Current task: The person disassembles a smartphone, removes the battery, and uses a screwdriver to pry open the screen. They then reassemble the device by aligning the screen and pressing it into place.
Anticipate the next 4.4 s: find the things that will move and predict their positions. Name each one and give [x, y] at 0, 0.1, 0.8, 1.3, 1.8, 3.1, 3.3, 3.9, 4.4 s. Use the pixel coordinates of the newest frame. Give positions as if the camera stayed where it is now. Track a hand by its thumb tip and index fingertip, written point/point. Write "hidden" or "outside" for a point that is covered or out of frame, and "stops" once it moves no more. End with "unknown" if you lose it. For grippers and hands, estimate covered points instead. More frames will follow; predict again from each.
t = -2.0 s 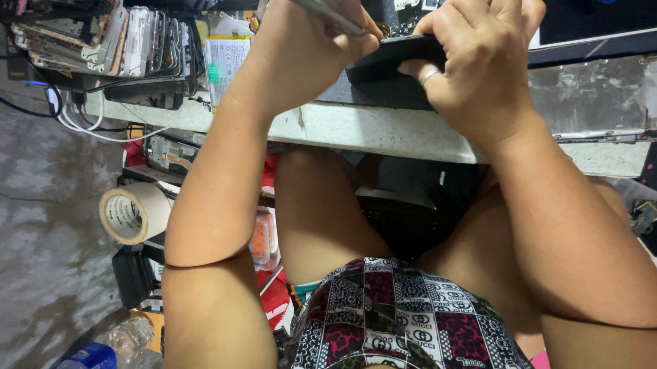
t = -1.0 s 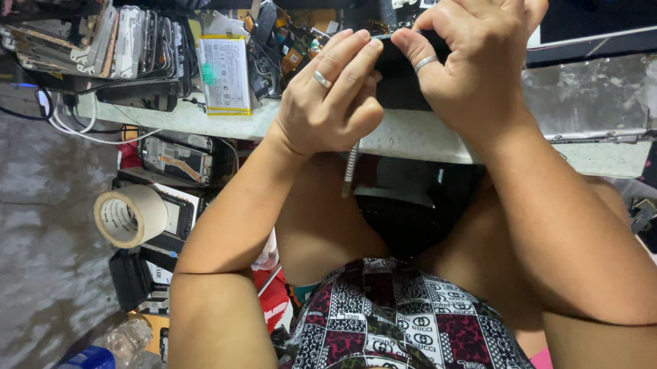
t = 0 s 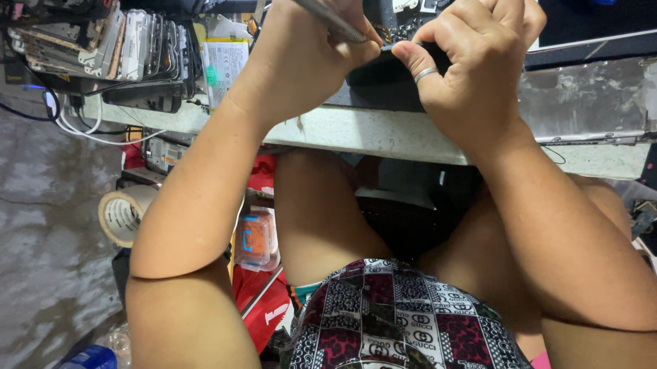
silver metal precision knife: [331, 17] [333, 18] [353, 147] [331, 46] [332, 37] [343, 20] [337, 12] [330, 123] [315, 112]
left hand: [375, 49]/[366, 39] [374, 50]/[366, 38] [371, 72]/[358, 92] [378, 54]/[369, 41] [376, 58]/[369, 49] [370, 51]/[368, 40] [371, 49]/[364, 36] [367, 61]/[357, 68] [362, 63]/[348, 63]
right hand: [411, 61]/[425, 61] [410, 62]/[425, 62] [412, 52]/[424, 56] [410, 52]/[421, 56] [409, 53]/[422, 58] [413, 60]/[426, 62] [417, 56]/[424, 59] [399, 71]/[425, 47] [402, 67]/[420, 46]

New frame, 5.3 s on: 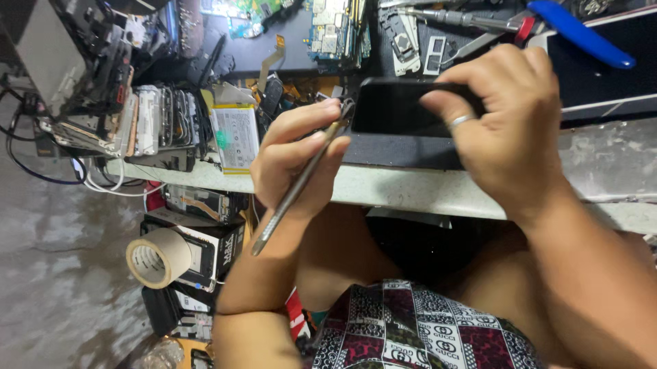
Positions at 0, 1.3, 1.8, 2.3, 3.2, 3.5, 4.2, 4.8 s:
black smartphone screen: [443, 108] [472, 35] [477, 35] [498, 19] [453, 61] [419, 91] [425, 105] [429, 104]
silver metal precision knife: [300, 182] [352, 165] [333, 155] [318, 128] [287, 152] [288, 171] [300, 173] [327, 170]
left hand: [353, 138]/[320, 133] [405, 115]/[379, 117] [385, 111]/[366, 107] [384, 102]/[392, 102] [357, 115]/[354, 110] [350, 133]/[342, 125] [335, 133]/[317, 121] [369, 131]/[352, 131]
right hand: [436, 103]/[449, 98] [517, 58]/[494, 16] [515, 62]/[492, 23] [490, 82]/[524, 69] [474, 107]/outside [456, 120]/outside [434, 104]/[430, 98] [424, 118]/[423, 90]

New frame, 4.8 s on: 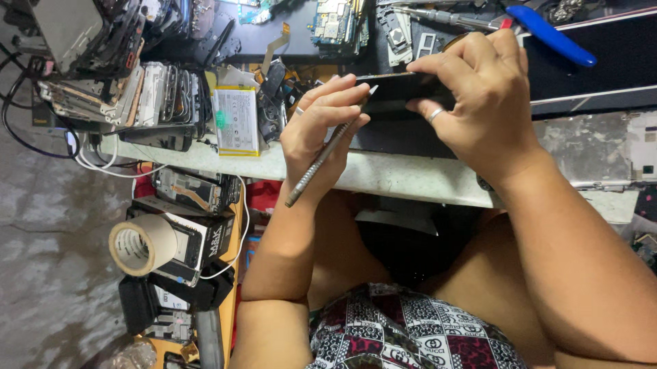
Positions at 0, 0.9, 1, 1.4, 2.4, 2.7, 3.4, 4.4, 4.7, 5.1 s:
black smartphone screen: [426, 90] [426, 114] [427, 119] [427, 124] [421, 131] [418, 132] [410, 133] [418, 134] stops
silver metal precision knife: [328, 149] [342, 176] [343, 183] [345, 190] [352, 198] [357, 196] [324, 172] [353, 198] [357, 196] [367, 191]
left hand: [369, 114]/[354, 111] [373, 132]/[371, 132] [372, 138]/[369, 139] [372, 142]/[367, 149] [381, 154]/[372, 155] [381, 150]/[368, 160] [378, 137]/[361, 139] [377, 145]/[368, 156] [382, 150]/[369, 161] [379, 147]/[367, 169]
right hand: [420, 106]/[421, 77] [418, 112]/[424, 97] [418, 113]/[424, 99] [397, 123]/[397, 94] [388, 110]/[402, 120] [395, 112]/[406, 124] stops

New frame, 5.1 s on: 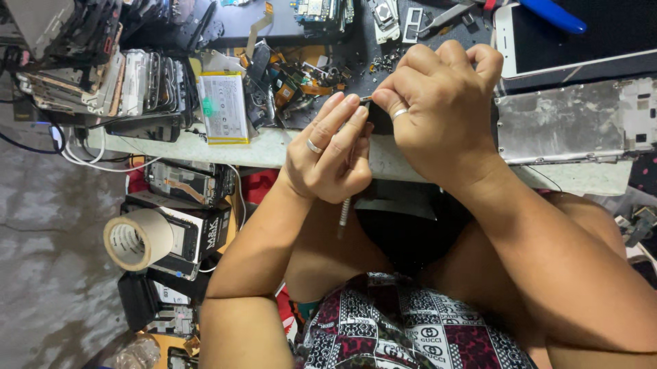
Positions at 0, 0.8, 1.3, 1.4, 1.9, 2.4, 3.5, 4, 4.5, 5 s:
black smartphone screen: [406, 115] [402, 118] [397, 121] [400, 119] [405, 103] [406, 97] [397, 97] [405, 98] [404, 99] [403, 107]
silver metal precision knife: [351, 176] [317, 162] [297, 125] [295, 125] [272, 205] [304, 165] [297, 142] [303, 152] [318, 173] [332, 182]
left hand: [362, 130]/[350, 153] [365, 121]/[348, 124] [363, 113]/[337, 114] [362, 114]/[336, 114] [317, 136]/[305, 110] [313, 109]/[309, 67] [337, 98]/[330, 93] [345, 107]/[334, 109] [347, 124]/[349, 117] [350, 132]/[356, 125]
right hand: [381, 92]/[389, 106] [379, 100]/[387, 111] [378, 100]/[382, 109] [378, 99]/[383, 106] [379, 86]/[382, 97] [382, 89]/[380, 92] [375, 112]/[377, 66] [379, 113]/[378, 80] [383, 101]/[385, 85] [394, 99]/[386, 92]

